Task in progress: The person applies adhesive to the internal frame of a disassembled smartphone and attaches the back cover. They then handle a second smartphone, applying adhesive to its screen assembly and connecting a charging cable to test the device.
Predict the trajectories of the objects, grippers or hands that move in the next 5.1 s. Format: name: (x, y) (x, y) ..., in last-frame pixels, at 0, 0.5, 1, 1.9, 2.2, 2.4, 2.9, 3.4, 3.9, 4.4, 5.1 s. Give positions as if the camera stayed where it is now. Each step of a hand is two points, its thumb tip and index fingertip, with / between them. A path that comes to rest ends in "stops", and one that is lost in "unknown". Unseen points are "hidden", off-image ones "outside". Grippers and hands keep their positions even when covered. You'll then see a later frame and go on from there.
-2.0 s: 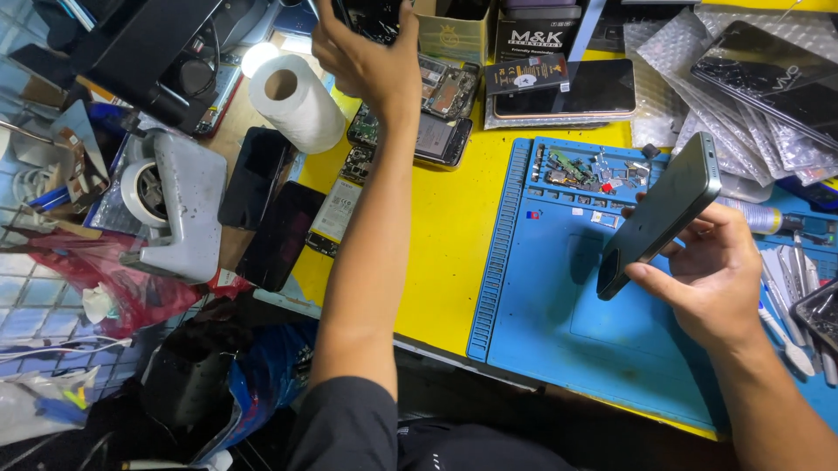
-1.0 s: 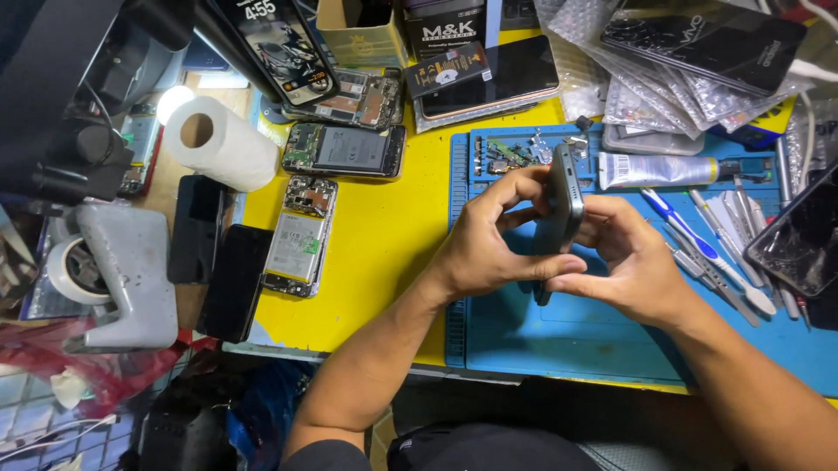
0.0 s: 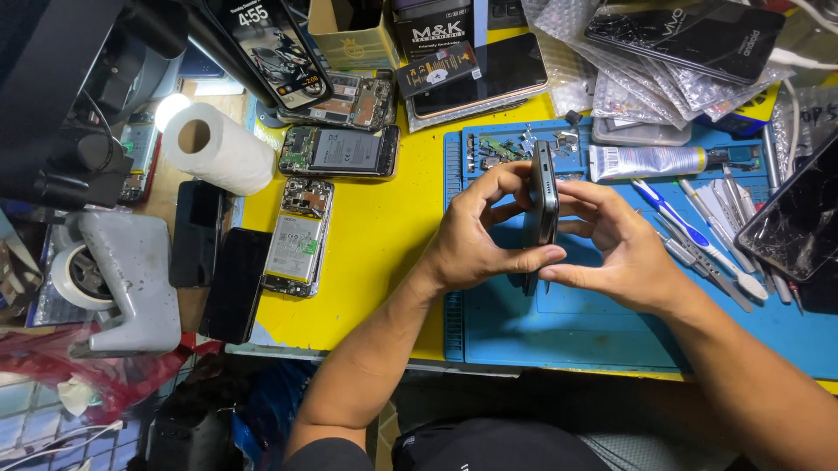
Honor smartphone: (541, 213) (537, 210) (540, 219) (546, 216) (544, 216) (545, 215) (524, 218) (595, 281) (564, 308) (552, 311) (553, 310)
black phone screen panel: hidden (557, 200) (560, 207) (572, 206) (571, 208) (569, 208) (578, 212) (641, 291) (650, 320) stops
left hand: (559, 260)/(535, 210) (563, 261)/(541, 190) (569, 270)/(548, 178) (563, 267)/(538, 179) (559, 267)/(539, 183) (560, 268)/(539, 188) (549, 270)/(530, 184) (614, 339)/(588, 226) (571, 356)/(550, 267) (525, 317)/(534, 284) (513, 323)/(515, 292)
right hand: (545, 276)/(557, 187) (546, 279)/(562, 187) (549, 284)/(569, 182) (555, 287)/(573, 189) (556, 286)/(574, 190) (555, 285)/(572, 190) (583, 294)/(593, 190) (666, 357)/(677, 262) (663, 365)/(643, 295) (668, 363)/(634, 296) (671, 356)/(637, 295)

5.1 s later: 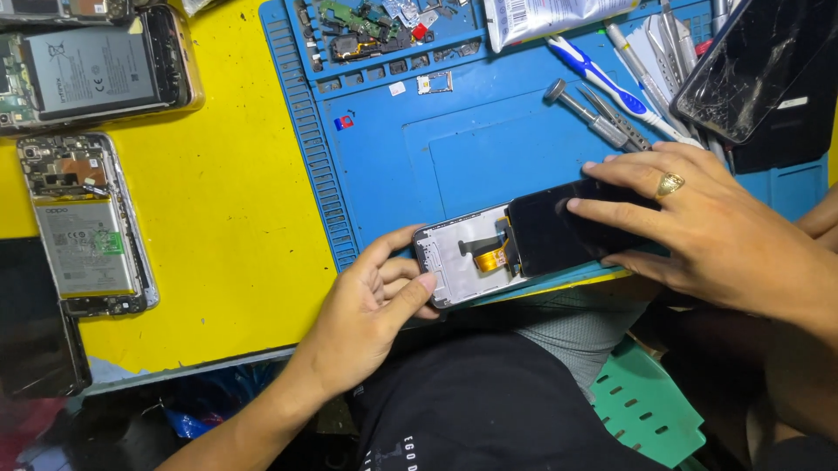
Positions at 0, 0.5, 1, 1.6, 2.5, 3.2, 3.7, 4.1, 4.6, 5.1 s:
black phone screen panel: (585, 225) (598, 213) stops
T-7000 glue tube: (557, 16) (557, 16) (545, 124) (526, 291) (557, 261) (609, 229) (523, 299) (553, 379) (517, 436) (476, 378)
small black glue cap: outside outside (560, 117) (422, 296) (452, 273) (427, 151) (358, 155) stops
left hand: (433, 281)/(429, 231) (406, 304)/(399, 250) (373, 320)/(387, 297) (435, 309)/(426, 286) (473, 302)/(422, 294) (448, 176)/(433, 131) (469, 333)/(459, 302) (457, 360)/(456, 331) (463, 360)/(461, 346) (454, 338)/(457, 320)
right hand: (614, 264)/(574, 205) (646, 95)/(653, 68) (623, 19)/(637, 22) (503, 336)/(507, 276) (541, 269)/(530, 231) (595, 227)/(580, 192) (525, 283)/(495, 264) (524, 381)/(548, 326) (498, 412)/(489, 431) (517, 403)/(456, 375)

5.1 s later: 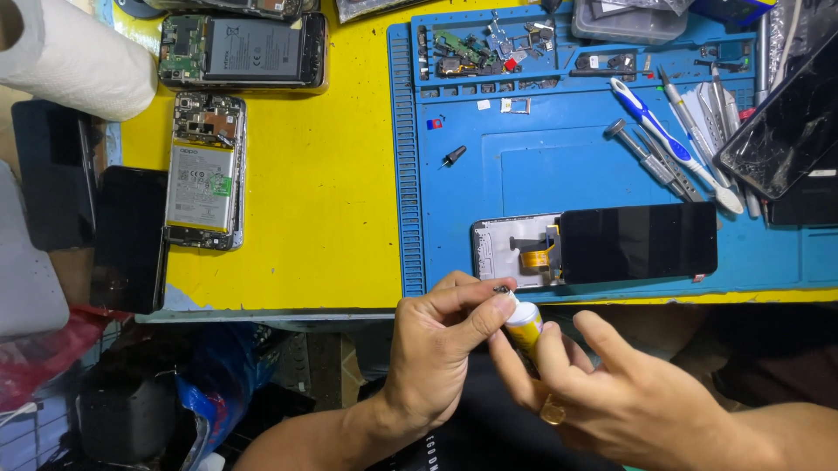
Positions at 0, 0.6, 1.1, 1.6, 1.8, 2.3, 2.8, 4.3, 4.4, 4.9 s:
T-7000 glue tube: (526, 334) (518, 334) (662, 253) (672, 312) (686, 302) (688, 299) (692, 301) (466, 240) (468, 242) (467, 252)
small black glue cap: (454, 156) (454, 156) (454, 156) (454, 156) (454, 156) (454, 156) (454, 156) (538, 224) (537, 230) (522, 247)
left hand: (508, 302)/(512, 289) (477, 311)/(462, 276) (111, 325)/(107, 309) (63, 294)/(95, 260) (72, 296)/(103, 262) (138, 361)/(182, 354) (373, 332)/(370, 355) (503, 249)/(491, 195) (505, 251)/(493, 197) (502, 261)/(494, 207)
right hand: (558, 366)/(505, 336) (511, 389)/(492, 364) (668, 289)/(649, 236) (637, 315)/(660, 297) (651, 307)/(669, 274) (663, 304)/(672, 272) (665, 310)/(680, 274) (548, 230)/(549, 214) (548, 234)/(548, 219) (534, 246)/(535, 241)

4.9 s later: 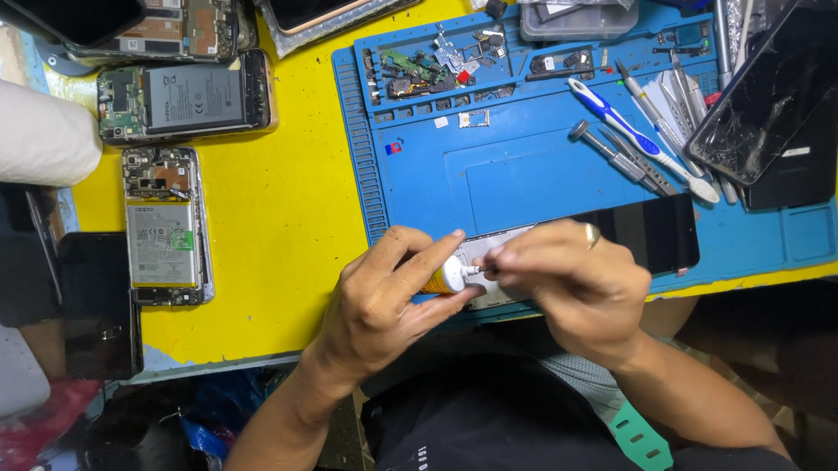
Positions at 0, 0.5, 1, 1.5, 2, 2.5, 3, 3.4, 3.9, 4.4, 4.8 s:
Honor smartphone: (495, 255) (495, 255) (495, 255) (495, 255) (495, 255) (495, 255) (515, 269) (521, 275) (536, 246) (460, 140) (420, 118)
black phone screen panel: (642, 233) (642, 233) (642, 233) (642, 233) (594, 255) (512, 269) (514, 268) (527, 275) hidden hidden hidden
T-7000 glue tube: (440, 276) (439, 278) (452, 283) (400, 209) (328, 159) stops
small black glue cap: (492, 268) (476, 277) (455, 234) (436, 194) (401, 165) (401, 165) (401, 165) (401, 165) (401, 165) hidden hidden
left hand: (476, 284)/(457, 233) (481, 301)/(457, 254) (488, 296)/(468, 263) (442, 233)/(412, 184) (427, 243)/(405, 205) (405, 261)/(392, 243) (477, 262)/(471, 231) (481, 220)/(466, 220) (528, 279)/(545, 268) (461, 149)/(493, 138) (416, 120)/(439, 105)
right hand: (505, 267)/(504, 263) (485, 276)/(475, 259) (480, 270)/(517, 285) (544, 278)/(531, 224) (638, 293)/(590, 236) (573, 302)/(518, 257) (558, 299)/(517, 258) (565, 304)/(529, 263) (570, 295)/(560, 283) outside outside

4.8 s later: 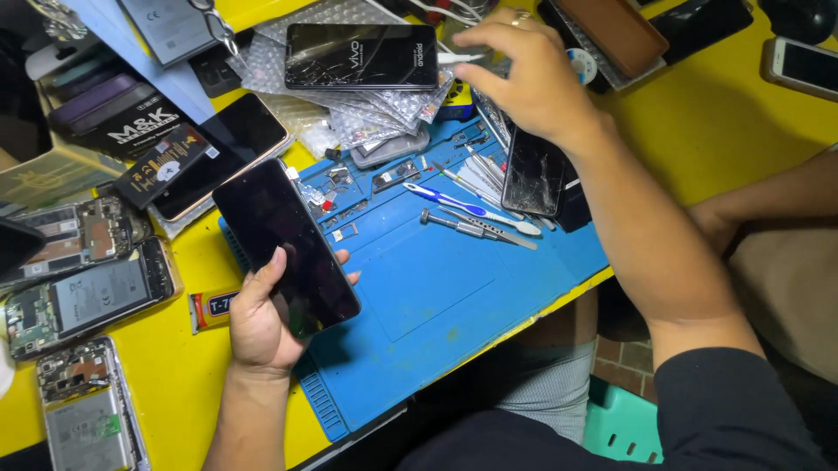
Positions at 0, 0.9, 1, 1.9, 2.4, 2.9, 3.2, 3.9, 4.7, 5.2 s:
Honor smartphone: (287, 249) (277, 248) (276, 249) (276, 248) (268, 246) (267, 243) (271, 249) (248, 293) (260, 315) (240, 333)
cracked black Vivo phone: (361, 56) (371, 43) (373, 43) outside hidden hidden hidden hidden hidden hidden
white charging cable: (452, 13) (452, 13) (452, 13) (452, 13) (452, 13) (498, 22) (480, 26) (356, 232) (387, 238) (396, 229)
left hand: (282, 253)/(301, 234) (272, 252)/(293, 233) (270, 253)/(288, 229) (267, 256)/(282, 225) (261, 257)/(272, 225) (256, 258)/(290, 232) (239, 258)/(295, 224) (197, 286)/(261, 245) (200, 324)/(246, 270) (219, 354)/(253, 288)
right hand: (459, 69)/(457, 38) (418, 99)/(410, 48) (416, 99)/(410, 51) outside unknown

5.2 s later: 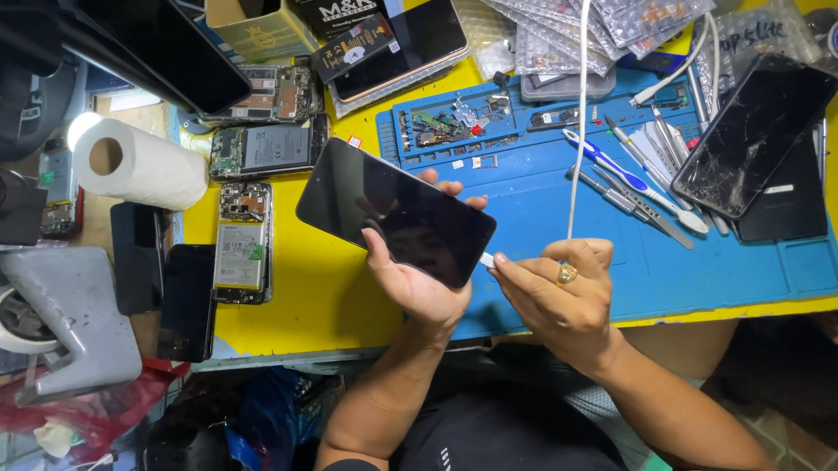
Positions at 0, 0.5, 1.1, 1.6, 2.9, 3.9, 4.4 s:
Honor smartphone: (397, 213) (422, 159) (420, 123) (423, 130) (429, 134) (428, 136) (390, 138)
white charging cable: (577, 164) (579, 97) outside outside outside outside (553, 16)
left hand: (363, 231)/(407, 184) (425, 172)/(420, 152) (428, 144)/(435, 138) (430, 149)/(436, 147) (436, 154)/(434, 132) (460, 159)/(445, 138) (318, 153)/(396, 99)
right hand: (500, 260)/(489, 260) (514, 211)/(511, 217) (529, 140)/(530, 137) (526, 151)/(524, 142) (513, 156)/(525, 142) (520, 155)/(519, 148) (478, 201)/(475, 187)

